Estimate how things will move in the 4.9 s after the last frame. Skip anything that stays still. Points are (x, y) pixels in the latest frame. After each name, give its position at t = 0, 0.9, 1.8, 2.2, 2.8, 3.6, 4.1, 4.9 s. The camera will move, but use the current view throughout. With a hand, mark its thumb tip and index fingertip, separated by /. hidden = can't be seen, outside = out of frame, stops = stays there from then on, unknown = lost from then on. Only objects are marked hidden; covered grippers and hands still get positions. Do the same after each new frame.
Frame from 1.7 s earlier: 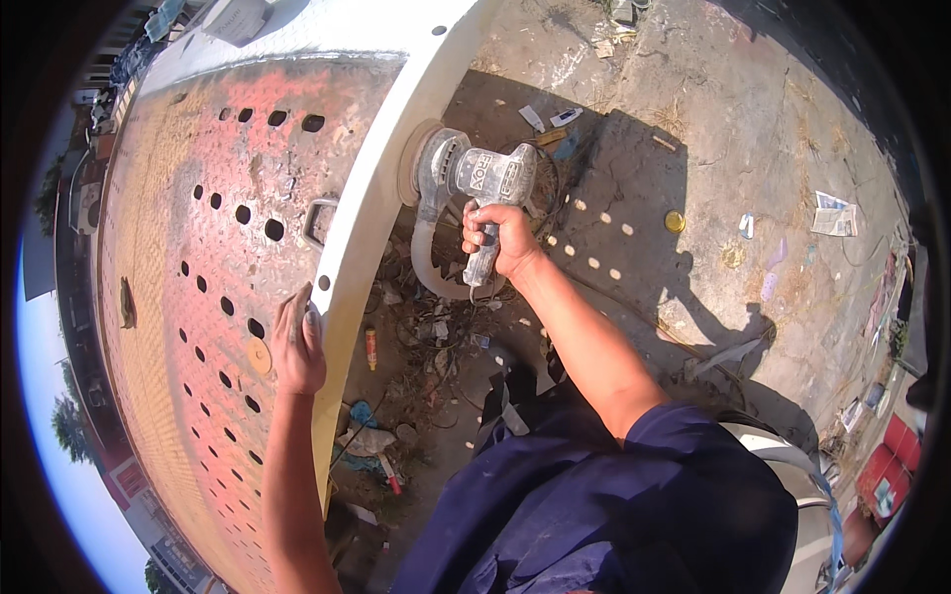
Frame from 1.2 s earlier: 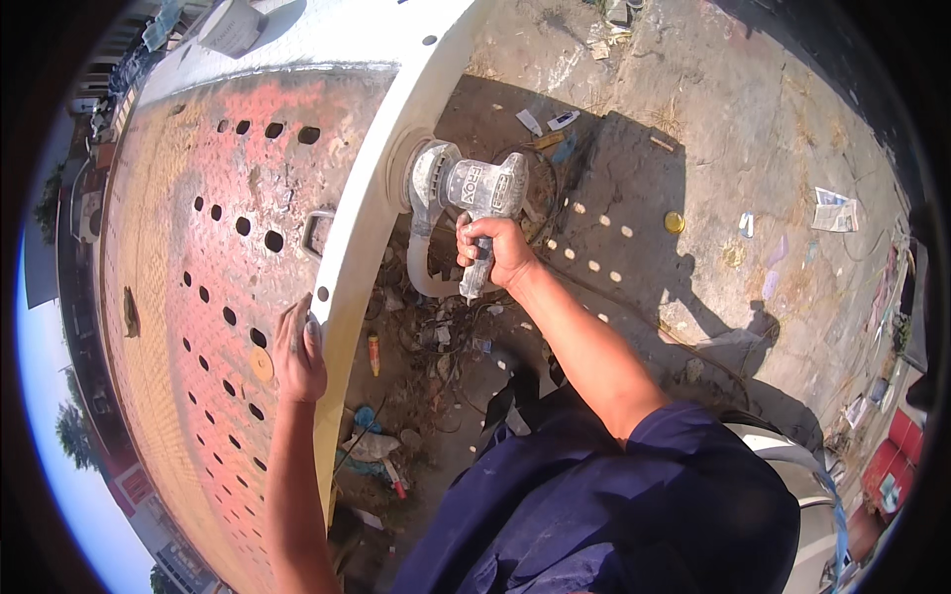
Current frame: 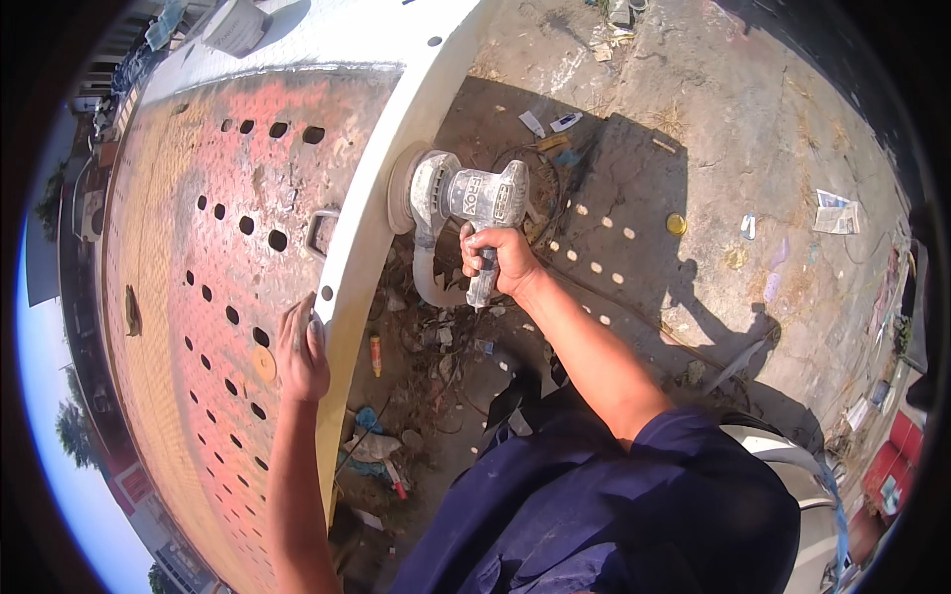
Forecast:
dusty grey orbital sander: (462, 195) (464, 187) (455, 211) (456, 209) (452, 224) (453, 230) (456, 193) (412, 315)
right hand: (472, 238)/(464, 236) (470, 238)/(462, 233) (464, 257)/(457, 255) (463, 256)/(457, 254) (460, 269)/(454, 267) (458, 274)/(453, 270) (463, 244)/(455, 238) (419, 362)/(414, 358)

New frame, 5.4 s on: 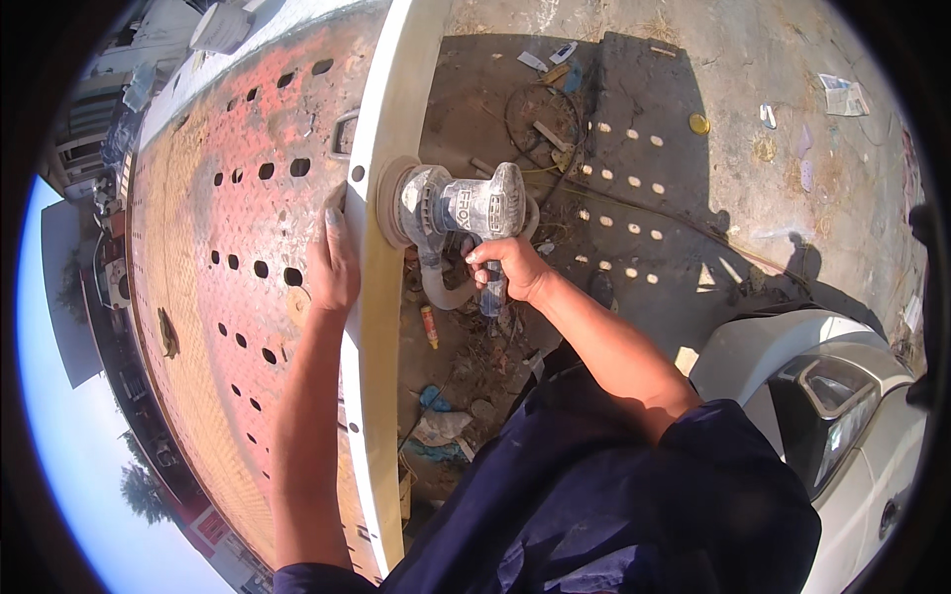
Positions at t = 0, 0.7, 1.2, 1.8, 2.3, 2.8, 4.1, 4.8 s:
dusty grey orbital sander: (456, 205) (454, 241) (452, 244) (453, 221) (460, 211) (457, 237) (449, 244) (442, 214)
left hand: (335, 211)/(345, 196) (337, 212)/(346, 196) (336, 214)/(345, 195) (335, 214)/(346, 198) (338, 212)/(346, 195) (336, 215)/(344, 199) (314, 212)/(338, 180) (292, 205)/(335, 173)
right hand: (473, 254)/(467, 255) (473, 289)/(467, 284) (472, 292)/(463, 282) (473, 272)/(464, 265) (475, 263)/(470, 261) (476, 284)/(466, 274) (470, 295)/(464, 288) (471, 266)/(467, 262)

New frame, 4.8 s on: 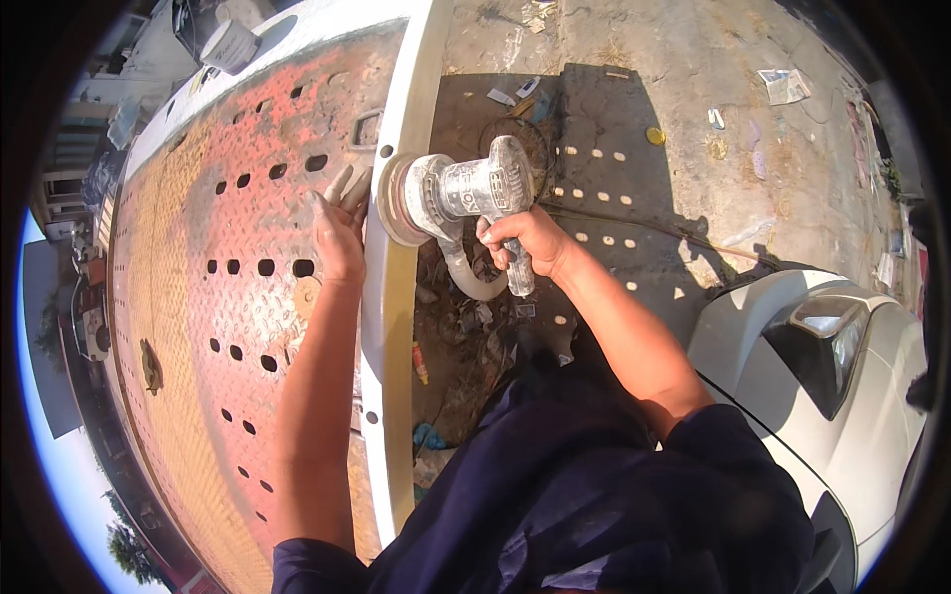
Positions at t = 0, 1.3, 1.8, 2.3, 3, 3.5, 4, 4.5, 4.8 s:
dusty grey orbital sander: (459, 190) (451, 265) (464, 253) (457, 287) (451, 252) (451, 282) (455, 284) (454, 286) (460, 235)
left hand: (313, 188)/(352, 166) (324, 243)/(346, 227) (337, 207)/(355, 195) (336, 209)/(355, 202) (321, 211)/(352, 202) (321, 214)/(355, 204) (326, 208)/(357, 202) stops
right hand: (488, 235)/(482, 234) (482, 312)/(477, 307) (479, 292)/(472, 295) (477, 331)/(470, 330) (475, 297)/(466, 294) (479, 326)/(468, 321) (481, 323)/(470, 322) (478, 327)/(468, 324) (480, 278)/(470, 279)

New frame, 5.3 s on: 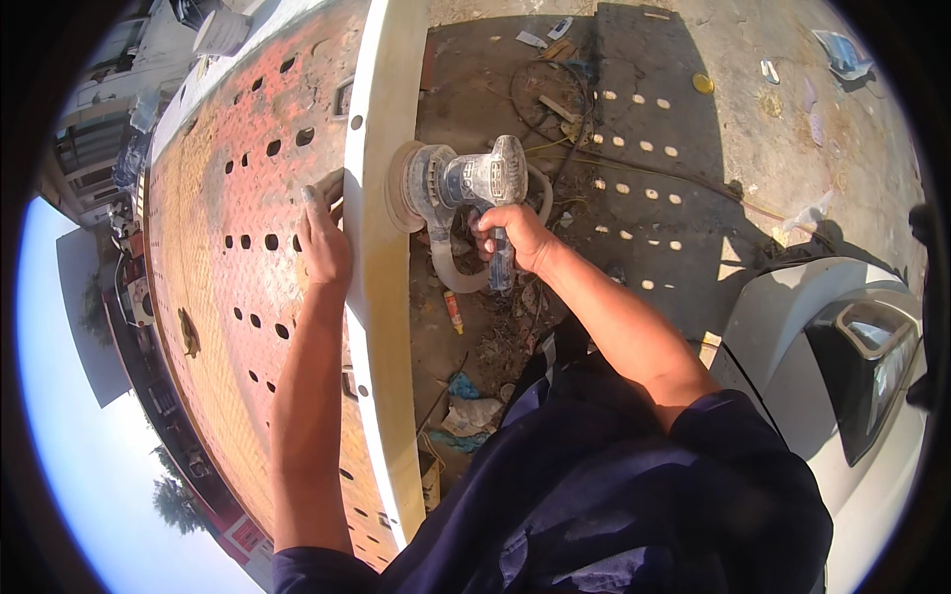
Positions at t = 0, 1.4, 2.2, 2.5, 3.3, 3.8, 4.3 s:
dusty grey orbital sander: (459, 180) (459, 222) (453, 232) (454, 280) (450, 227) (451, 255) (449, 234)
left hand: (304, 188)/(342, 173) (314, 198)/(344, 185) (474, 285)/(447, 278) (488, 269)/(479, 262) (482, 234)/(455, 245) (470, 279)/(466, 292) (476, 263)/(478, 274)
right hand: (481, 221)/(476, 225) (483, 264)/(475, 263) (495, 281)/(485, 267) (514, 280)/(487, 269) (509, 215)/(492, 199) (509, 227)/(493, 221) (513, 208)/(494, 203)

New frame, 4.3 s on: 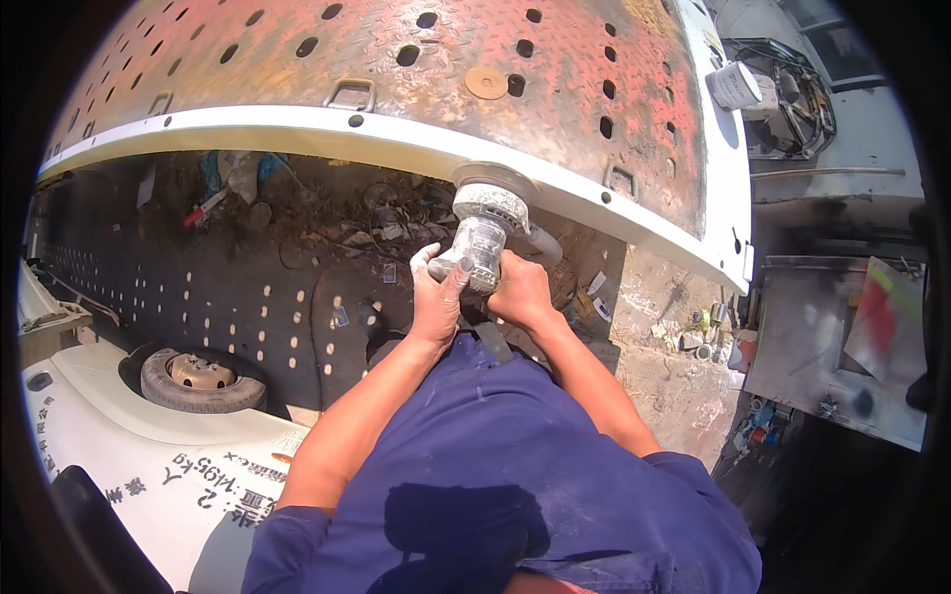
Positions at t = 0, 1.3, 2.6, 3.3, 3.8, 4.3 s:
dusty grey orbital sander: (483, 229) (484, 233) (433, 226) (468, 234) (511, 247) (411, 223)
left hand: (465, 261)/(439, 244) (472, 263)/(455, 256) (417, 253)/(406, 248) (448, 261)/(449, 255) (495, 274)/(483, 262) (388, 246)/(387, 243)
right hand: (491, 284)/(498, 268) (496, 282)/(501, 264) (452, 276)/(457, 257) (482, 285)/(489, 268) (511, 292)/(524, 277) (440, 268)/(442, 253)

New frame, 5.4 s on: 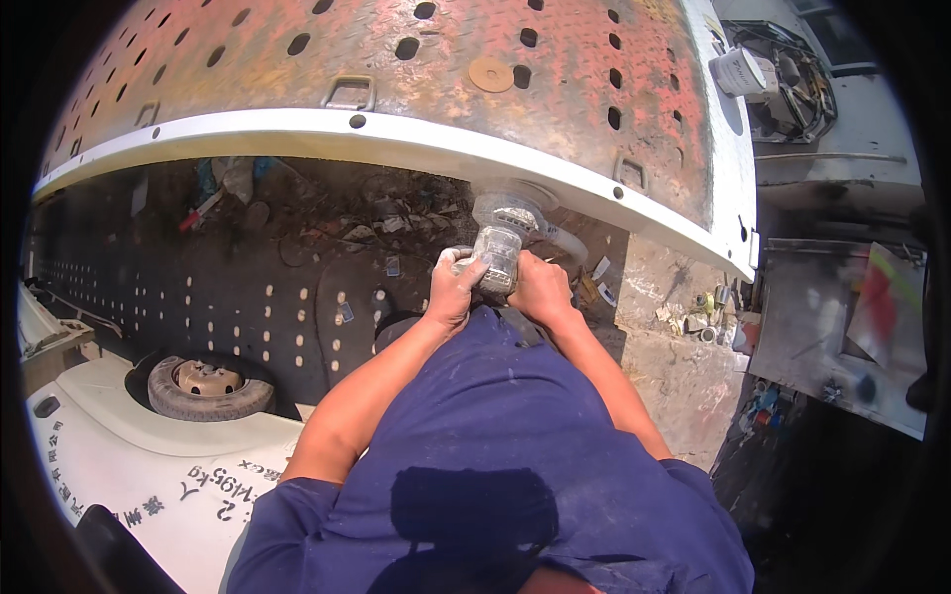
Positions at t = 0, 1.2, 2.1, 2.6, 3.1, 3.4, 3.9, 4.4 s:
dusty grey orbital sander: (502, 236) (450, 222) (337, 203) (345, 209) (416, 217) (339, 205) (423, 218) (337, 198)
left hand: (483, 260)/(478, 252) (433, 248)/(421, 235) (310, 227)/(310, 218) (316, 232)/(313, 223) (395, 243)/(376, 228) (308, 228)/(304, 219) (402, 243)/(384, 229) (308, 221)/(299, 217)
right hand: (515, 285)/(522, 268) (470, 279)/(474, 259) (369, 260)/(372, 241) (375, 261)/(378, 242) (437, 272)/(440, 255) (372, 258)/(373, 240) (432, 274)/(443, 255) (364, 263)/(370, 239)

